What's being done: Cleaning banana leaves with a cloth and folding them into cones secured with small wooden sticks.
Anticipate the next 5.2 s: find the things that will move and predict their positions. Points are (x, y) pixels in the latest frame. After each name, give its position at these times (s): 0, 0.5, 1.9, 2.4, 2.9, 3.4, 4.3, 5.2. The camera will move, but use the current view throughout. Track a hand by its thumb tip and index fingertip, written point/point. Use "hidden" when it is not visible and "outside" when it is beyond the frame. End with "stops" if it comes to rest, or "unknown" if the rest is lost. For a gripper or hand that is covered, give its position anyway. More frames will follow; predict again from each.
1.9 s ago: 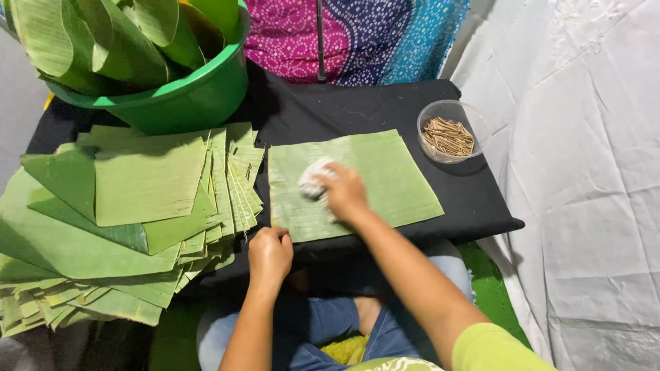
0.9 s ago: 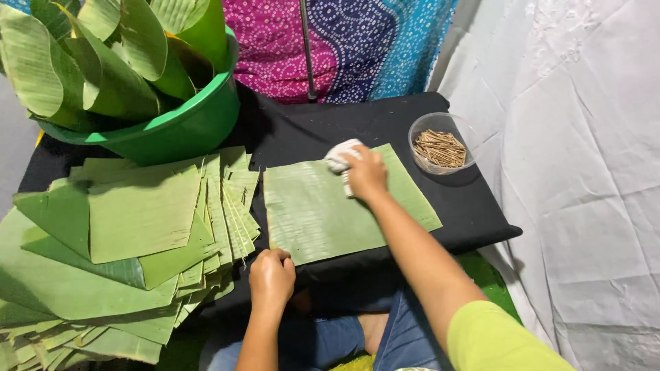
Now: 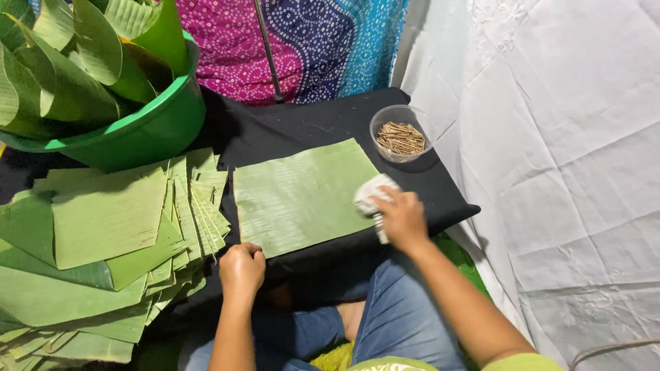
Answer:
white checkered cloth: (375, 197) (423, 182) (432, 192) (432, 192) (432, 192) (421, 177) (267, 226) (255, 211)
large pale green banana leaf sheet: (307, 198) (307, 198) (272, 198) (130, 234) (96, 252) (90, 243) stops
left hand: (257, 257)/(258, 253) (257, 253)/(246, 239) (169, 254)/(170, 225) outside (2, 318)/outside (269, 246)/(262, 234) (255, 240)/(259, 239) (258, 243)/(253, 230)
right hand: (389, 213)/(370, 201) (424, 197)/(421, 181) (361, 201)/(361, 185) (228, 228)/(225, 216) (291, 230)/(284, 216) (418, 197)/(422, 180) (287, 237)/(276, 231) (274, 221)/(258, 212)

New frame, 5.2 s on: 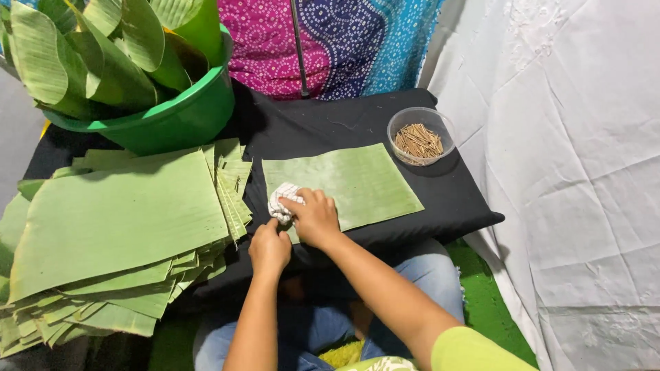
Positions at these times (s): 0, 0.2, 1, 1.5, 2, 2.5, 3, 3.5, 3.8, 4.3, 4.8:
white checkered cloth: (286, 202) (335, 181) (321, 159) (319, 202) (457, 190) (469, 198) stops
banana leaf sheet with glossy dark side: (342, 190) (342, 190) (342, 190) (342, 190) (342, 190) (345, 195) (339, 199) (352, 221) (340, 195) (329, 188) (326, 185)
left hand: (281, 234)/(276, 221) (284, 237)/(281, 219) (284, 238)/(280, 218) (285, 236)/(283, 216) (289, 240)/(289, 220) (288, 248)/(290, 229) (283, 242)/(289, 241) (262, 245)/(262, 241) (245, 187)/(247, 190) (265, 174)/(255, 167) (283, 226)/(267, 208)
right hand: (298, 215)/(283, 204) (352, 194)/(335, 183) (337, 174)/(326, 164) (334, 213)/(318, 204) (457, 204)/(449, 191) (424, 220)/(406, 201) (426, 214)/(415, 202) (442, 208)/(439, 201) (419, 156)/(423, 141) (387, 147)/(383, 131) (416, 168)/(414, 160)

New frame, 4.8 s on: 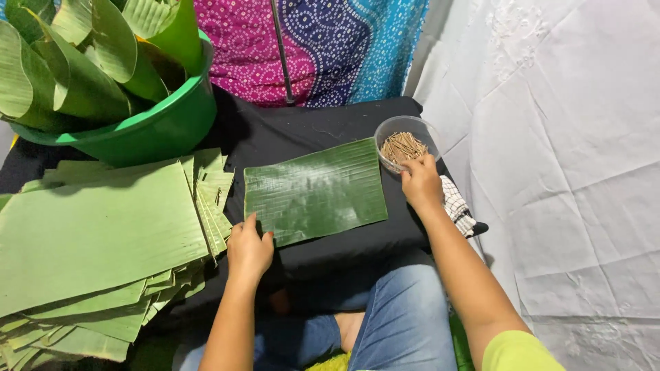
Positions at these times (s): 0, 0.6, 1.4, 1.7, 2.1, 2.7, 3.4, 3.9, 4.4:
white checkered cloth: (457, 206) (432, 192) (316, 208) (365, 189) (266, 205) (279, 181) (337, 164) (382, 201) (445, 210)
banana leaf sheet with glossy dark side: (315, 193) (320, 200) stops
left hand: (270, 235)/(255, 216) (270, 249)/(264, 233) (272, 254)/(273, 239) (273, 256)/(274, 240) (272, 254)/(274, 238) (274, 255)/(276, 235) (272, 256)/(274, 236) (272, 258)/(273, 237) (278, 269)/(278, 248)
right hand: (405, 175)/(404, 167) (425, 208)/(431, 189) (331, 218)/(320, 208) (377, 196)/(372, 190) (287, 217)/(277, 211) (298, 194)/(290, 185) (350, 173)/(343, 165) (391, 210)/(383, 202) (396, 223)/(378, 205)

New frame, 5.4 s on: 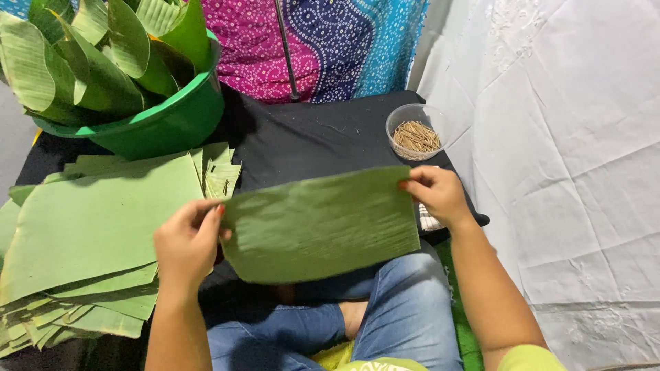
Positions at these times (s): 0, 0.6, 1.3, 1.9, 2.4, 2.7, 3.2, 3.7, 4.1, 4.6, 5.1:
banana leaf sheet with glossy dark side: (322, 225) (322, 201) (322, 198) (320, 194) (337, 183) (335, 189) (334, 188) (333, 202) (318, 198) (307, 202) (327, 214)
left hand: (215, 214)/(221, 203) (273, 202)/(253, 180) (273, 248)/(251, 228) (272, 218)/(262, 204) (321, 181)/(323, 183) (363, 235)/(361, 238) (371, 240)/(360, 217) (331, 249)/(335, 238) (277, 219)/(286, 221) (266, 201)/(258, 201) (320, 258)/(307, 204)
right hand: (403, 185)/(404, 186) (377, 172)/(370, 156) (335, 197)/(325, 189) (331, 197)/(322, 190) (332, 180)/(328, 179) (334, 183)/(332, 181) (336, 179)/(336, 177) (338, 186)/(337, 182) (335, 206)/(335, 204) (351, 221)/(344, 219) (343, 224)/(340, 222)

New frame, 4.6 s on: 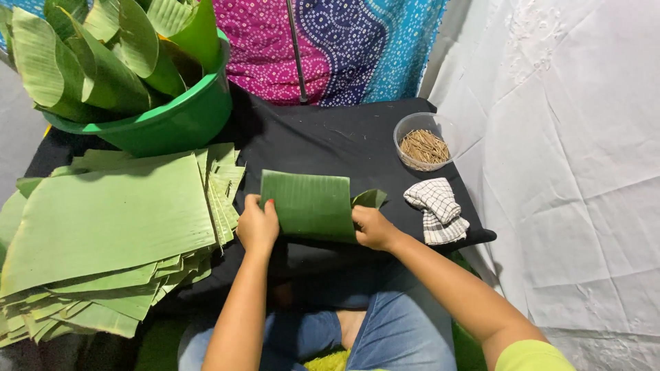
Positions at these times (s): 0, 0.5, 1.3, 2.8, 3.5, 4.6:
banana leaf sheet with glossy dark side: (311, 207) (331, 222) (331, 218) (320, 184) (344, 171) (333, 159)
left hand: (270, 203)/(262, 203) (322, 266)/(311, 210) (313, 247)/(306, 212) (309, 237)/(320, 225) (343, 215)/(343, 202) (332, 197)/(343, 187)
right hand: (355, 230)/(348, 227) (347, 232)/(344, 230) (353, 238)/(362, 233) (361, 203)/(376, 187) (332, 216)/(344, 178) (427, 143)/(421, 144)

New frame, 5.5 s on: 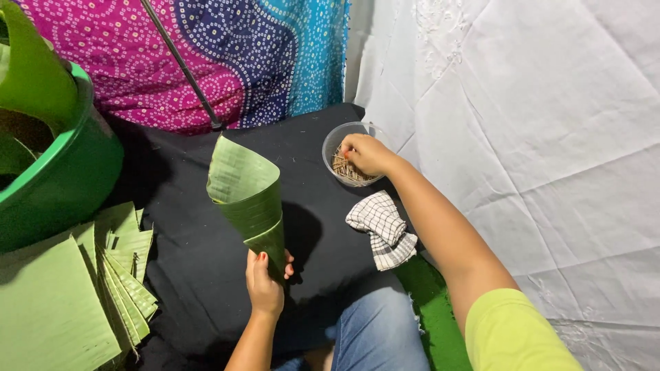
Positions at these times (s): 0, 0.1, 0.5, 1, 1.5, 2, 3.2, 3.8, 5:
banana leaf sheet with glossy dark side: (253, 207) (252, 207) (248, 208) (241, 215) (238, 214) (242, 210) (251, 211) (248, 210) (233, 206)
small wooden stick: hidden (344, 154) (344, 152) (265, 251) (253, 259) (252, 260) (270, 245) (267, 245) hidden
left hand: (263, 254)/(274, 237) (262, 254)/(274, 238) (260, 256)/(265, 231) (248, 255)/(256, 234) (245, 259)/(240, 233) (253, 259)/(241, 235) (251, 258)/(253, 229) (251, 255)/(263, 233) (264, 276)/(236, 229)
right hand: (350, 154)/(346, 155) (351, 152)/(348, 151) (349, 152)/(346, 147) (265, 253)/(269, 251) (259, 256)/(261, 260) (256, 255)/(257, 260) (274, 239)/(278, 237) (269, 240)/(275, 238) (217, 267)/(247, 195)

